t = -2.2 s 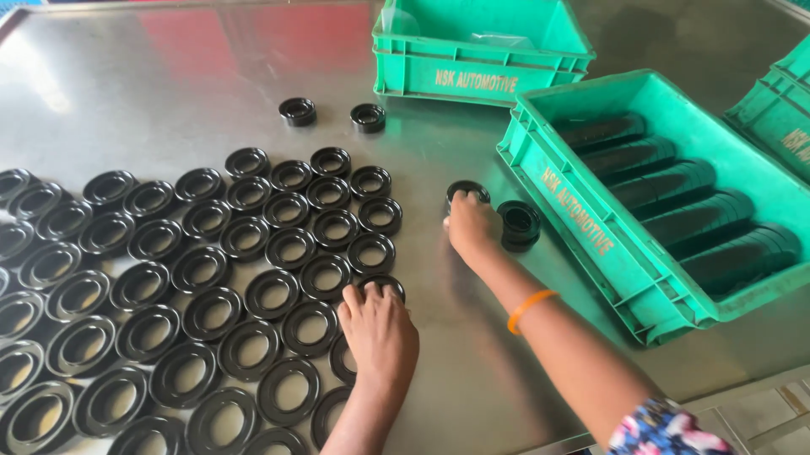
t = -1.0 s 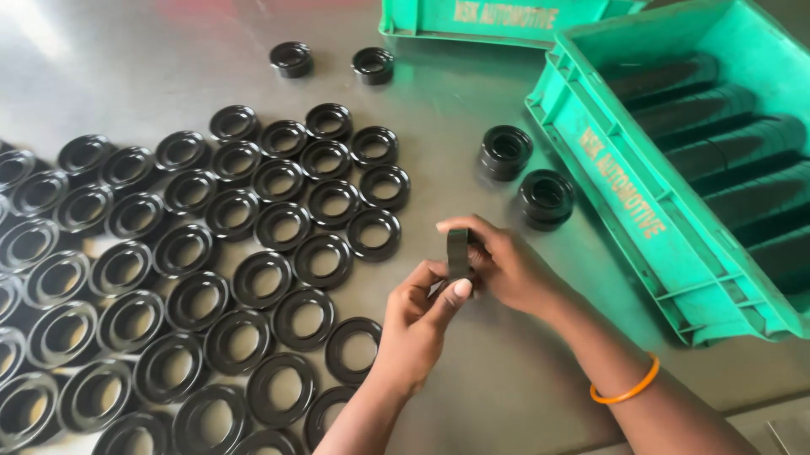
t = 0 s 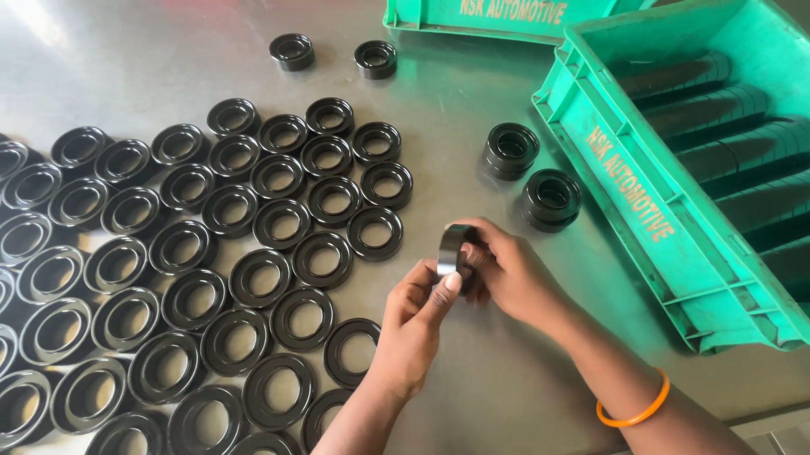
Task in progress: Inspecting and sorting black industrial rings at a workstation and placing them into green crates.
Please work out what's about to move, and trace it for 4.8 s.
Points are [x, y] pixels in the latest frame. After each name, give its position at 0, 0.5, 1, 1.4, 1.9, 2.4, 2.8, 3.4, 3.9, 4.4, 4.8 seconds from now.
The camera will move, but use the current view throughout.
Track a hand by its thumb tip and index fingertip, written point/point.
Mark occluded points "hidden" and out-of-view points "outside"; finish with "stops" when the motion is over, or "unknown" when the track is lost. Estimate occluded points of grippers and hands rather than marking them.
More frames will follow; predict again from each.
black ring: [456, 253] [400, 278] [418, 270] [484, 206] [487, 210] [487, 210] [487, 210] [487, 210] [487, 210] [487, 210] hidden
black ring: [375, 233] [375, 233] [375, 233] [375, 239] [440, 239] [460, 265] [458, 266] [450, 269] [401, 273] [413, 274] [484, 195]
left hand: [455, 280]/[463, 276] [350, 253]/[400, 242] [372, 247]/[408, 246] [387, 288]/[376, 242] [447, 272]/[433, 265] [461, 284]/[465, 281] [466, 295]/[468, 281] [454, 285]/[466, 283] [345, 256]/[400, 237] [355, 248]/[411, 256] [397, 336]/[361, 361]
right hand: [464, 249]/[449, 234] [415, 303]/[398, 276] [411, 312]/[420, 299] [467, 227]/[485, 229] [443, 260]/[423, 241] [467, 261]/[441, 223] [453, 253]/[439, 230] [464, 263]/[435, 234] [421, 314]/[397, 284] [416, 326]/[404, 302] [462, 224]/[486, 222]

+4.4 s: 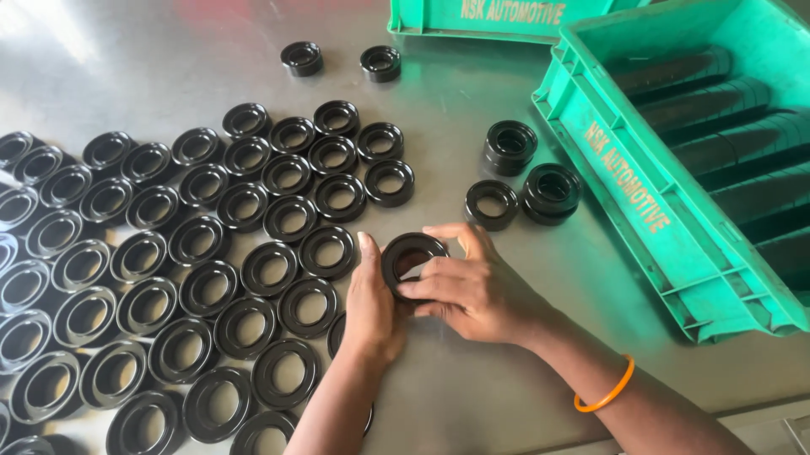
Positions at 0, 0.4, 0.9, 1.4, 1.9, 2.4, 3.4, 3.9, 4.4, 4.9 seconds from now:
black ring: [415, 264] [484, 190] [492, 190] stops
black ring: [340, 339] [361, 328] [428, 263] [446, 247] [453, 257] [452, 255] [430, 253] [412, 271] [450, 249] [468, 248]
black ring: [389, 181] [389, 181] [389, 181] [389, 181] [389, 181] [389, 181] [389, 181] [389, 181] [372, 182] [446, 235]
left hand: [360, 239]/[414, 248] [401, 325]/[366, 348] [433, 283]/[418, 270] [460, 278]/[456, 268] [464, 287]/[467, 282] [465, 288]/[467, 276] [399, 248]/[433, 251] [356, 244]/[419, 239] [392, 239]/[395, 196] [448, 253]/[444, 249]
right hand: [418, 313]/[406, 289] [463, 218]/[486, 216] [473, 222]/[489, 208] [448, 248]/[435, 231] [465, 254]/[438, 221] [447, 260]/[440, 241] [443, 250]/[430, 242] [408, 312]/[393, 256] [436, 282]/[461, 269] [466, 229]/[467, 210]

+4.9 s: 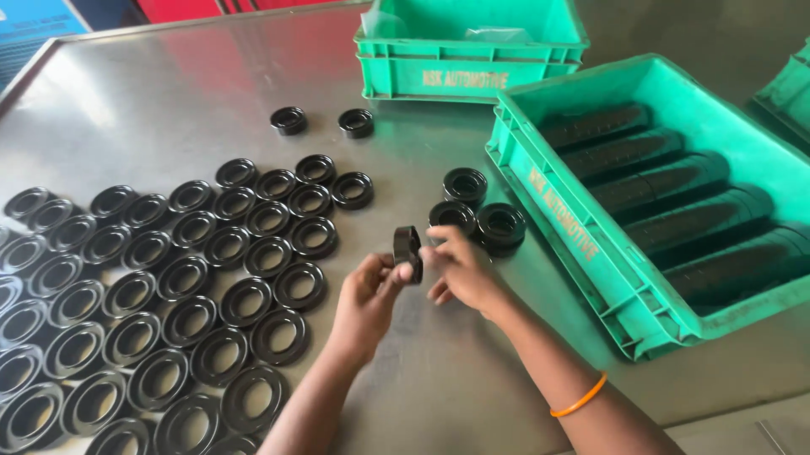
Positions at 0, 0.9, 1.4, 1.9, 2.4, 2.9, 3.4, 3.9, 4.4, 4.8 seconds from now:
black ring: [424, 263] [451, 253] [451, 253] [451, 253] [451, 253] hidden hidden hidden hidden hidden
black ring: [408, 254] [407, 277] [408, 273] [362, 278] [368, 291] [472, 271] [487, 271] [507, 254] stops
black ring: [351, 190] [351, 190] [351, 190] [351, 190] [351, 190] [351, 190] [385, 211] [414, 279] [423, 284] [417, 287]
left hand: [409, 269]/[408, 267] [414, 298]/[420, 293] [413, 295]/[419, 289] [334, 267]/[377, 260] [337, 271]/[377, 275] [402, 237]/[387, 201] [387, 227]/[380, 220] [427, 307]/[425, 297] [438, 317]/[433, 307] [428, 312]/[426, 305]
right hand: [427, 251]/[430, 236] [424, 275]/[397, 243] [418, 287]/[404, 258] [382, 293]/[371, 269] [367, 321]/[350, 287] [463, 292]/[466, 278] [482, 287]/[486, 257] [431, 278]/[418, 269] [432, 297]/[417, 276] [430, 290]/[414, 281]

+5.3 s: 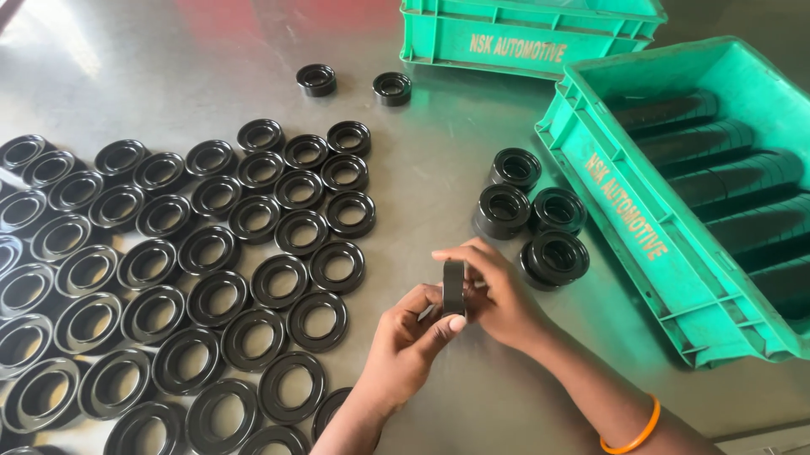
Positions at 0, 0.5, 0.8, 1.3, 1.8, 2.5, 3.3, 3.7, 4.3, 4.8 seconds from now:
black ring: [453, 289] [428, 283] [396, 293] [400, 302] [458, 276] [471, 266] [491, 253] [491, 253] [491, 253] hidden
black ring: [333, 415] [333, 415] [333, 415] [333, 415] [330, 418] [449, 280] [463, 283] [439, 282] [411, 301] [486, 256]
left hand: [460, 322]/[458, 311] [387, 278]/[423, 275] [336, 276]/[400, 260] [350, 276]/[404, 272] [377, 450]/[337, 400] [461, 303]/[461, 293] [475, 318]/[473, 299] [412, 281]/[440, 280] [357, 276]/[417, 270] [432, 287]/[428, 267]
right hand: [448, 292]/[438, 254] [448, 282]/[437, 265] [422, 328]/[421, 306] [405, 345]/[395, 326] [446, 305]/[458, 300] [455, 270]/[440, 248] [448, 287]/[442, 250] [451, 281]/[437, 276] [402, 346]/[391, 288] [467, 281]/[483, 275]

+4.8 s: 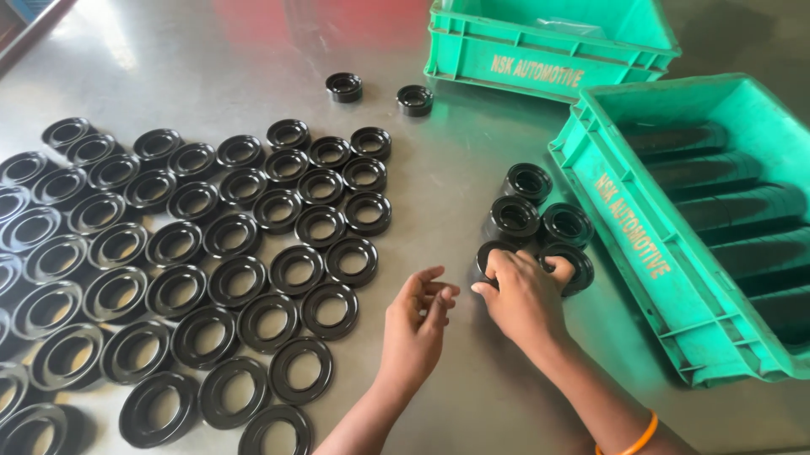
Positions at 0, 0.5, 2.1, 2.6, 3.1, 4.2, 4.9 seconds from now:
black ring: [567, 268] [567, 268] [567, 268] [567, 268] [567, 268] [567, 268] [573, 284]
black ring: [499, 262] [511, 264] hidden hidden hidden [489, 361] [464, 333]
green crate with clear plastic liner: [548, 40] [548, 40] [548, 40] [565, 2] [727, 23] outside [745, 193]
left hand: [444, 288]/[441, 270] [470, 308]/[465, 290] unknown
right hand: [477, 287]/[494, 281] [501, 282]/[503, 248] [722, 51]/[731, 41] [625, 15]/outside [726, 113]/[763, 79] [723, 312]/[793, 266] [536, 292]/[549, 256]

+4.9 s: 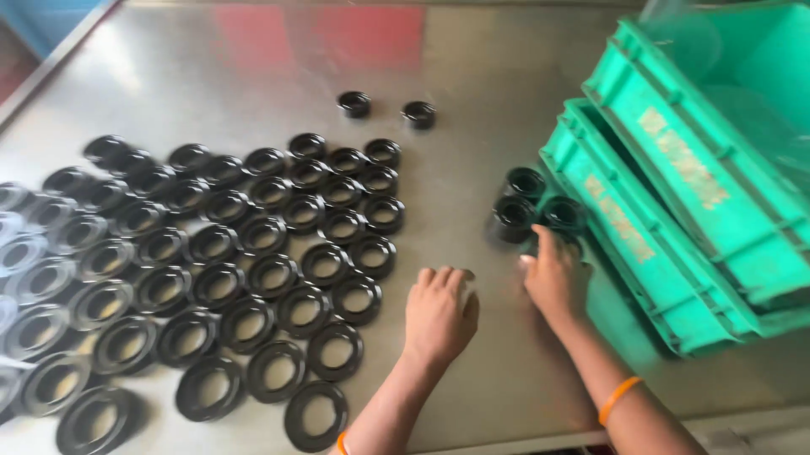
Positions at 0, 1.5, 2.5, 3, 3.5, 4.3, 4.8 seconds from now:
black ring: [463, 283] [478, 265] [473, 262] [460, 263] [464, 265] [471, 260] [479, 257]
left hand: [467, 296]/[465, 278] [482, 281]/[482, 278] [479, 279]/[481, 278] [443, 264]/[460, 260] [460, 274]/[447, 242] [464, 274]/[465, 243] [468, 278]/[473, 251]
right hand: [525, 259]/[535, 225] [478, 253]/[466, 233] [478, 262]/[466, 239] [474, 263]/[465, 256] [475, 262]/[462, 263] [475, 262]/[470, 247] [483, 259]/[477, 230]

